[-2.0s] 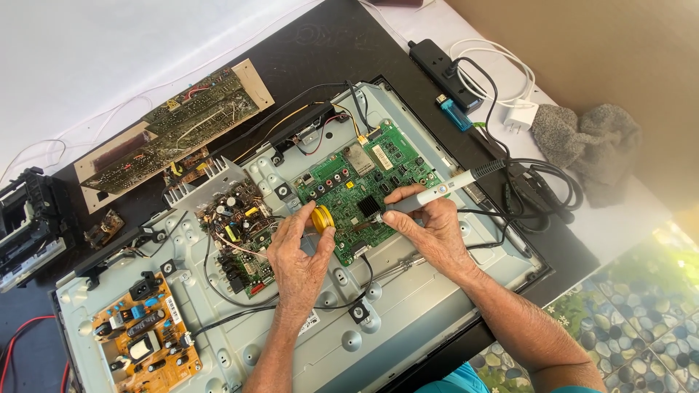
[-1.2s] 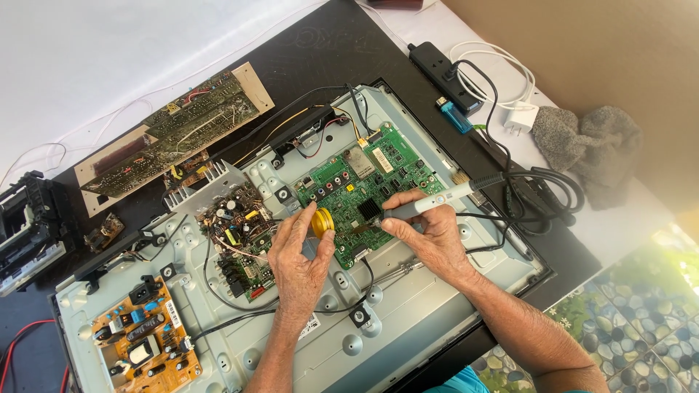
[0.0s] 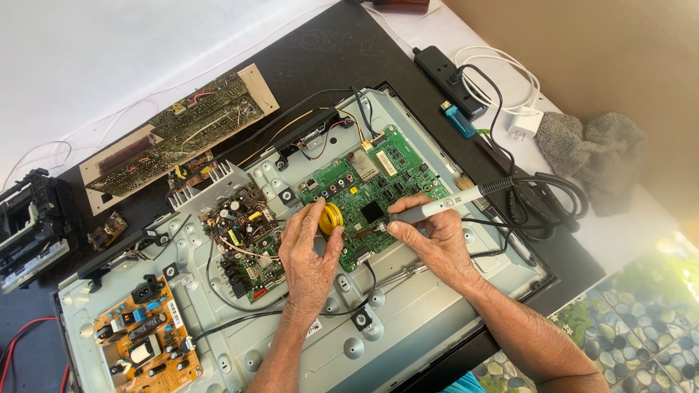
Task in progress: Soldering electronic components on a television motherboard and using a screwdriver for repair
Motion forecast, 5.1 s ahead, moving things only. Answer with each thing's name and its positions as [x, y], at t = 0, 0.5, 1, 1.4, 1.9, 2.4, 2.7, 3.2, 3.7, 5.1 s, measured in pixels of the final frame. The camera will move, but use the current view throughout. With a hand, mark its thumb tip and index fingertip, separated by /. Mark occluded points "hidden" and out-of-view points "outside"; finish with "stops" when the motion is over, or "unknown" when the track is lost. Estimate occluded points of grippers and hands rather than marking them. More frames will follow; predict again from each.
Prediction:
yellow spool of solder wick: [330, 219] [331, 219] [326, 221] [329, 234] [337, 240] [344, 243] [349, 247] [339, 247] [336, 248] [322, 260]
white and grey soldering iron: [440, 206] [437, 203] [509, 210] [421, 249] [405, 273] [392, 291] [384, 304] [387, 304] [383, 304] [395, 238]
left hand: [339, 225]/[324, 199] [338, 225]/[326, 198] [329, 233]/[315, 201] [328, 248]/[319, 214] [337, 254]/[328, 223] [332, 252]/[336, 230] [334, 254]/[343, 236] [332, 259]/[334, 237] [333, 263]/[329, 232] [324, 277]/[321, 238]
right hand: [385, 223]/[388, 208] [387, 223]/[390, 208] [450, 221]/[443, 220] [366, 268]/[367, 238] [353, 261]/[353, 246] [351, 266]/[351, 254] [355, 271]/[349, 258] [346, 278]/[346, 263] [345, 274]/[344, 262] [355, 272]/[351, 258]

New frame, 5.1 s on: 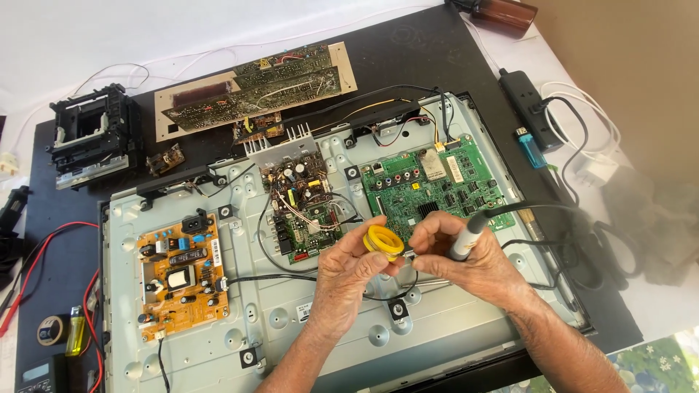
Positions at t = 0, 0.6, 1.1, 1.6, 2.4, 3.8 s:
yellow spool of solder wick: [383, 241] [361, 250] [84, 305] [29, 287] [71, 280] hidden
white and grey soldering iron: [464, 240] [504, 245] [490, 243] [504, 225] [558, 239] [357, 248]
left hand: [384, 257]/[384, 221] [369, 270]/[360, 225] [118, 304]/[64, 289] [51, 286]/[13, 276] [80, 290]/[53, 263] [309, 243]/[291, 201]
right hand: [414, 261]/[414, 247] [439, 251]/[440, 243] [473, 231]/[477, 238] [504, 203]/[488, 201] [508, 222]/[513, 215] [604, 334]/[534, 298]

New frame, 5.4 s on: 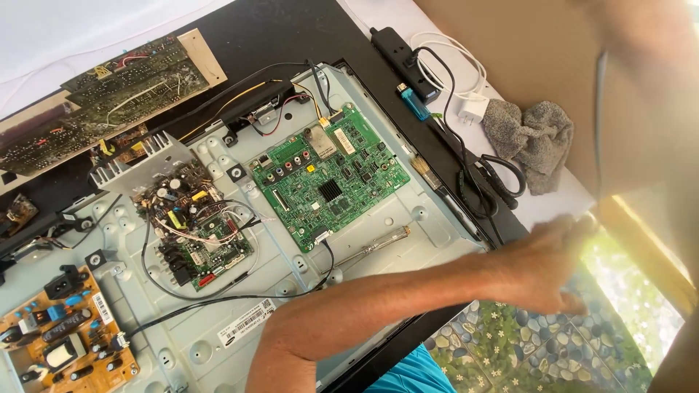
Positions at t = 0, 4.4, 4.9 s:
clear-handled tester screwdriver: [374, 246] [244, 250] [223, 244]

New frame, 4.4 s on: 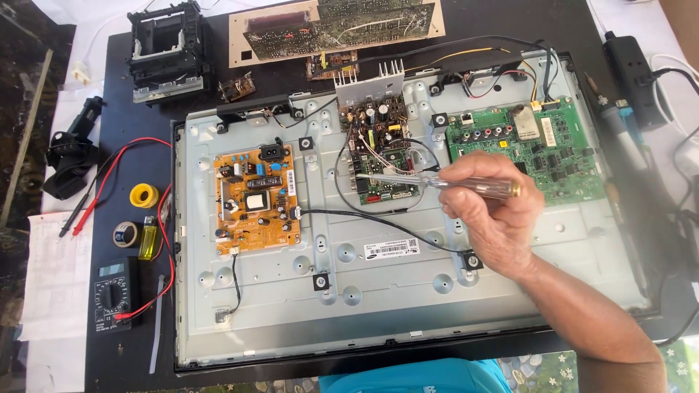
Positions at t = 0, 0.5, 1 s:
clear-handled tester screwdriver: [448, 183] [445, 168] [394, 101]
right hand: [453, 191]/[449, 175] [454, 161]/[444, 157] [394, 105]/[392, 90]

